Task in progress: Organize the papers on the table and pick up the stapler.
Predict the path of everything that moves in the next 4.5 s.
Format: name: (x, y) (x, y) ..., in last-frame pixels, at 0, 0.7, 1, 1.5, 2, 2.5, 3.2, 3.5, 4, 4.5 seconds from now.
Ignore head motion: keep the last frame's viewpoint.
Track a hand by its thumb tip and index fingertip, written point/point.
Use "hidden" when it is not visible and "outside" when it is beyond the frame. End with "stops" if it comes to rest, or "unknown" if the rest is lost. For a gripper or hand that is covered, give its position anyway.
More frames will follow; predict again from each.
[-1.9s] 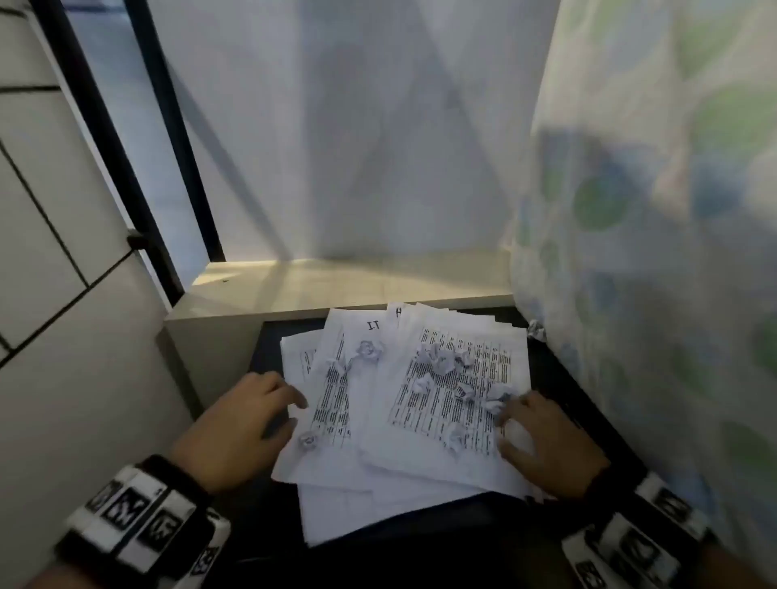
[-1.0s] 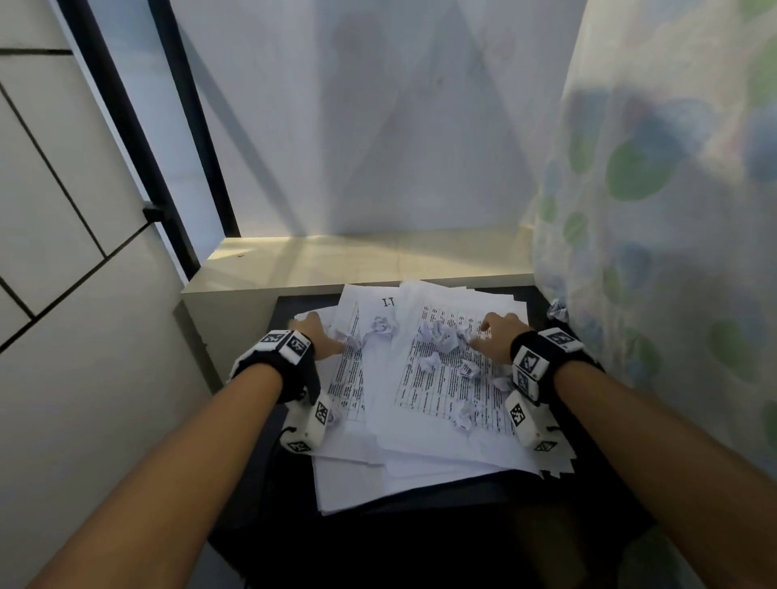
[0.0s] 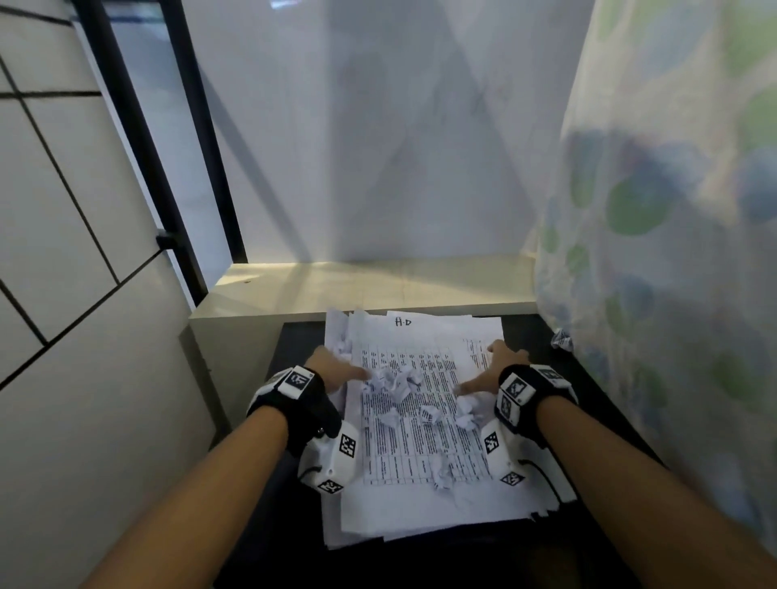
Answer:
stack of printed papers: (419, 423) (421, 359) (433, 326) (443, 263) (451, 269) (452, 257) (460, 245) (461, 248) (451, 219) (458, 250)
bunch of crumpled paper balls: (419, 404) (423, 380) (433, 430) (447, 440) stops
left hand: (376, 371)/(330, 372) (366, 334)/(342, 302) (384, 303)/(357, 271) (387, 269)/(354, 241) (403, 304)/(395, 269) (397, 274)/(366, 266) (395, 272)/(390, 267) (429, 339)/(401, 287) (385, 245)/(363, 213) (387, 224)/(377, 202)
right hand: (454, 390)/(494, 350) (460, 342)/(510, 317) (470, 312)/(485, 292) (493, 264)/(523, 263) (496, 264)/(502, 254) (492, 239)/(508, 236) (505, 233)/(531, 227) (500, 238)/(515, 221) (492, 216)/(503, 200) (501, 225)/(539, 183)

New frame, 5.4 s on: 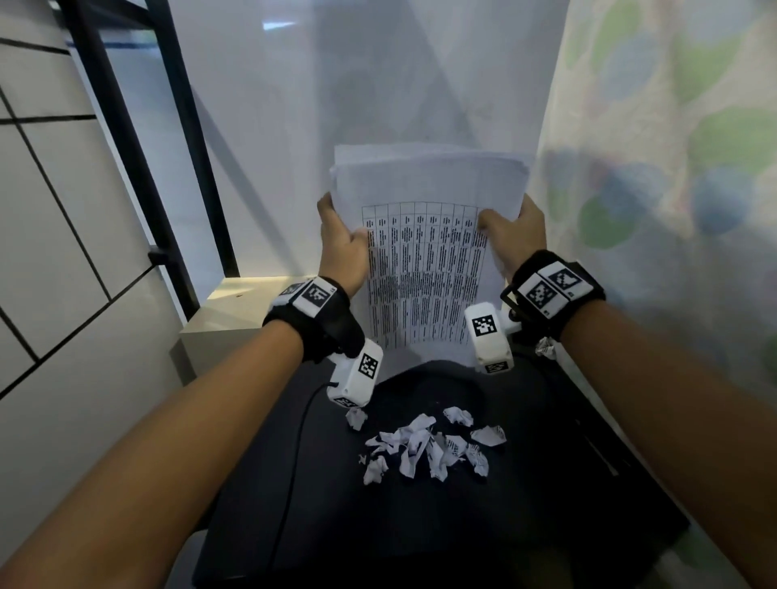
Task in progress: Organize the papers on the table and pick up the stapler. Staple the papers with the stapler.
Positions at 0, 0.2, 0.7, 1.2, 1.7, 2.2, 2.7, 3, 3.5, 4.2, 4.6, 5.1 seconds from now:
stack of printed papers: (425, 257) (429, 272) (433, 278) (426, 271) (424, 275) (420, 288) stops
left hand: (356, 232)/(337, 196) (356, 232)/(338, 159) (384, 220)/(402, 157) (374, 225)/(342, 187) (353, 237)/(342, 216) (356, 269)/(350, 257) (342, 192)/(369, 157) (350, 209)/(328, 158) (347, 231)/(344, 217) (354, 249)/(348, 250) (352, 219)/(341, 210) (356, 218)/(345, 209)
right hand: (479, 217)/(487, 197) (479, 224)/(495, 199) (468, 242)/(477, 234) (469, 237)/(478, 222) (476, 249)/(479, 238) (475, 288)/(483, 278) (477, 243)/(478, 233) (474, 253)/(475, 244) (478, 244)/(479, 235) (471, 289)/(479, 281) (471, 289)/(472, 279) (554, 395)/(562, 367)

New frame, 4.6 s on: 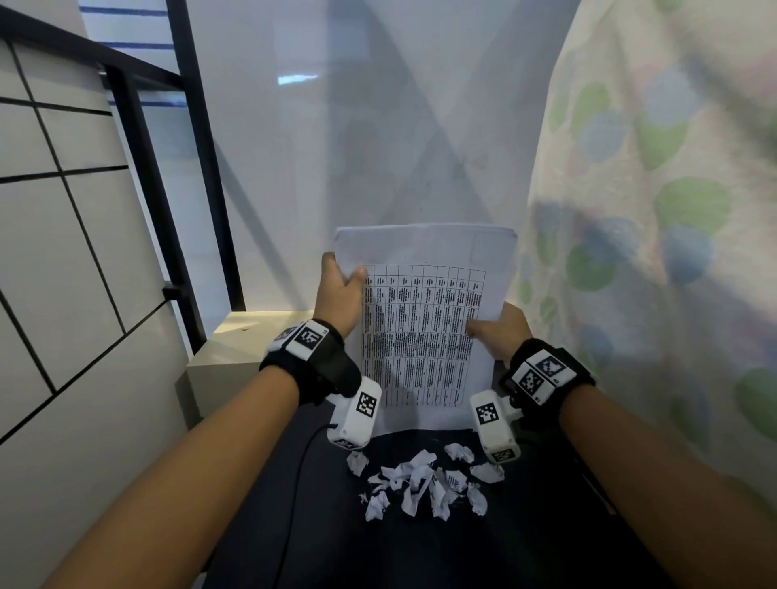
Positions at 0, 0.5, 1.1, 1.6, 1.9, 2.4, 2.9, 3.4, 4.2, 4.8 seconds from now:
stack of printed papers: (421, 328) (420, 327) (421, 331) (417, 338) (419, 338) (422, 343) (427, 359) (425, 330) (410, 333) (413, 339)
black stapler: hidden hidden (552, 393) (521, 292) (523, 284) (512, 303) (508, 315) (522, 288) (496, 329) (497, 324)
left hand: (359, 263)/(348, 254) (362, 262)/(351, 253) (360, 264)/(349, 251) (354, 262)/(342, 249) (356, 265)/(350, 252) (364, 281)/(355, 265) (471, 254)/(473, 175) (393, 265)/(324, 208) (353, 306)/(339, 292) (347, 263)/(342, 259)
right hand: (468, 328)/(469, 318) (551, 433)/(557, 405) (537, 409)/(548, 414) (478, 280)/(495, 280) (480, 276)/(511, 262) (480, 294)/(502, 284) (478, 310)/(499, 303) (491, 276)/(513, 268) (468, 315)/(487, 310) (469, 308)/(487, 303)

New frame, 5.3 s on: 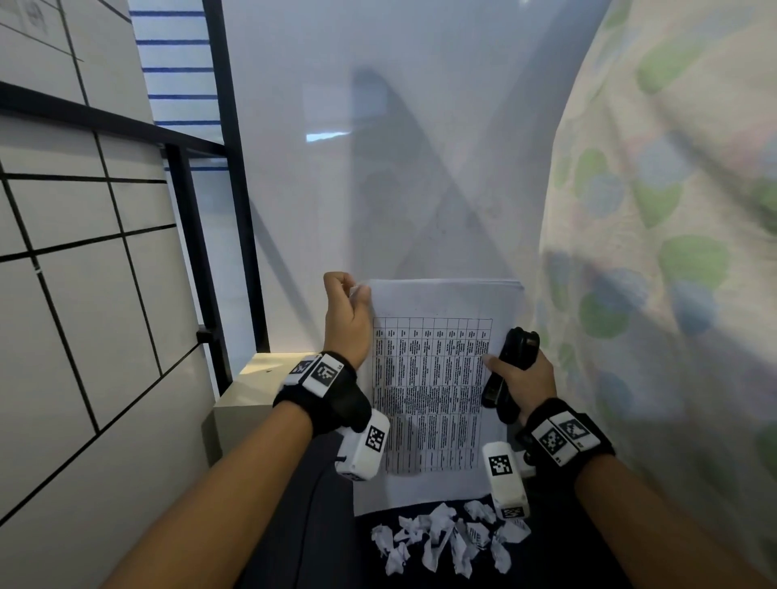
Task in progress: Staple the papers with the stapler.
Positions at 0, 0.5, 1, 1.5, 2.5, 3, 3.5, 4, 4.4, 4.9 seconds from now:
stack of printed papers: (432, 391) (429, 397) (425, 375) (426, 396) (427, 371) (424, 372) (425, 351) (415, 372) (411, 377) (417, 382)
black stapler: (511, 368) (508, 382) (510, 362) (505, 392) (497, 392) (500, 393) (496, 375) (485, 396) (485, 386) (486, 379)
left hand: (360, 283)/(353, 283) (381, 294)/(370, 272) (405, 294)/(338, 217) (367, 361)/(361, 350) (378, 354)/(364, 347) (367, 371)/(359, 353) (372, 357)/(353, 337) (355, 379)/(348, 362) (352, 381)/(338, 353) (358, 367)/(350, 345)
right hand: (481, 355)/(502, 350) (478, 368)/(499, 363) (482, 348)/(502, 348) (481, 375)/(496, 372) (474, 373)/(489, 369) (475, 377)/(491, 374) (473, 356)/(486, 357) (463, 386)/(477, 378) (461, 376)/(478, 371) (464, 369)/(477, 364)

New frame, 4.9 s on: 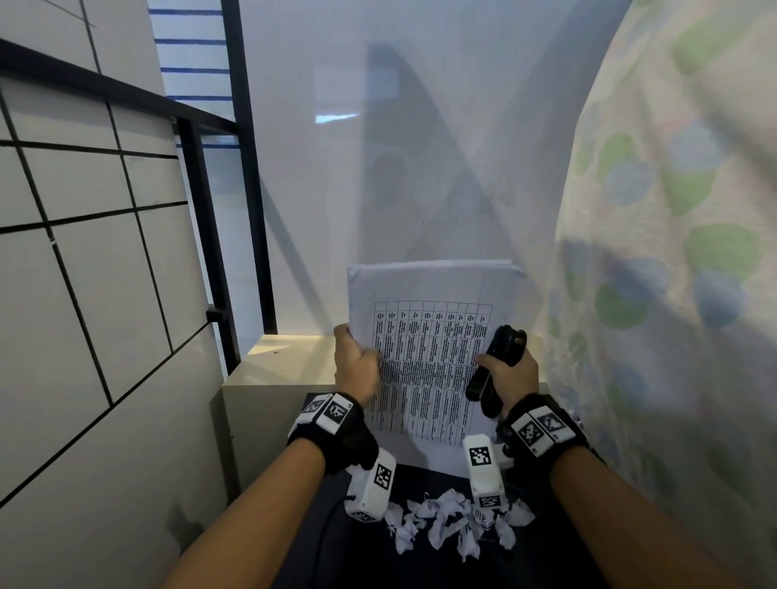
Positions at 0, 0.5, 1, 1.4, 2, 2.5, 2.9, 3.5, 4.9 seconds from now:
stack of printed papers: (427, 367) (432, 366) (434, 369) (435, 369) (431, 370) (431, 370) (432, 373) (440, 356) (426, 362)
black stapler: (498, 366) (504, 357) (500, 368) (502, 369) (500, 373) (500, 371) (560, 258) (469, 224) (531, 230)
left hand: (369, 350)/(362, 328) (366, 315)/(365, 300) (371, 313)/(365, 300) (369, 312)/(368, 302) (366, 285)/(365, 281) (367, 295)/(369, 289) (368, 293)/(371, 286) (405, 272)/(404, 279) (396, 266)/(394, 273)
right hand: (476, 355)/(489, 350) (480, 340)/(497, 339) (481, 347)/(492, 348) (482, 347)/(493, 349) (480, 354)/(491, 356) (478, 352)/(492, 355) (546, 217)/(550, 228) (427, 205)/(452, 204) (505, 197)/(515, 204)

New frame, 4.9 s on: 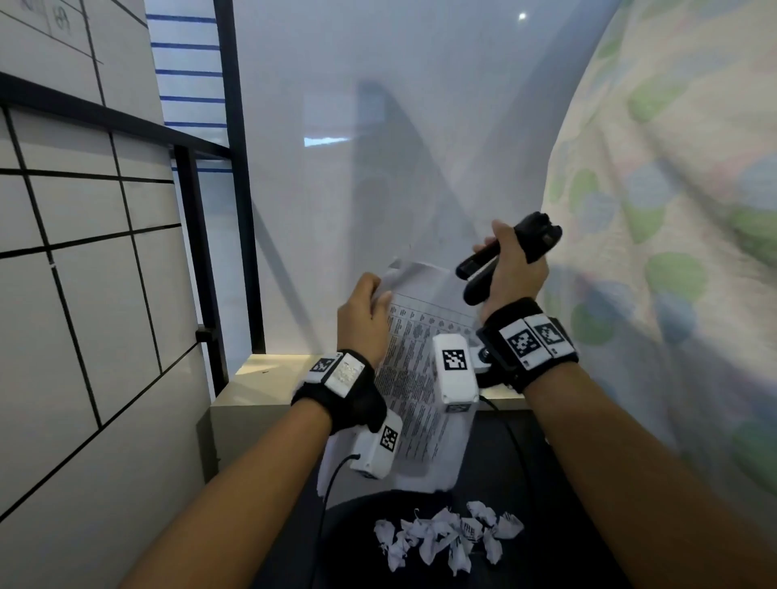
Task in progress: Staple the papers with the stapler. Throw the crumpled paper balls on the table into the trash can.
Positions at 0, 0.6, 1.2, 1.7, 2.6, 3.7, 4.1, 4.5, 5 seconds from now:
stack of printed papers: (415, 379) (407, 347) (384, 376) (269, 460) (342, 518) (342, 508) stops
black stapler: (510, 256) (486, 388) (466, 409) (368, 541) (480, 458) hidden hidden hidden hidden
crumpled paper scrap: (384, 532) (384, 532) (384, 532) (384, 532) (384, 532) (384, 532) (442, 489) (450, 480) (459, 470)
left hand: (387, 288)/(385, 295) (346, 250)/(348, 251) (341, 390)/(340, 378) (217, 464)/(217, 447) (298, 527)/(256, 492) (436, 537)/(430, 469) (453, 511)/(450, 463) (441, 481)/(437, 475) (465, 488)/(456, 480)
right hand: (487, 227)/(496, 233) (458, 385)/(469, 382) (438, 404)/(451, 406) (341, 549)/(343, 539) (464, 458)/(470, 459) (562, 480)/(580, 478) (541, 437)/(535, 421) (530, 439)/(535, 428) (497, 470)/(486, 473)

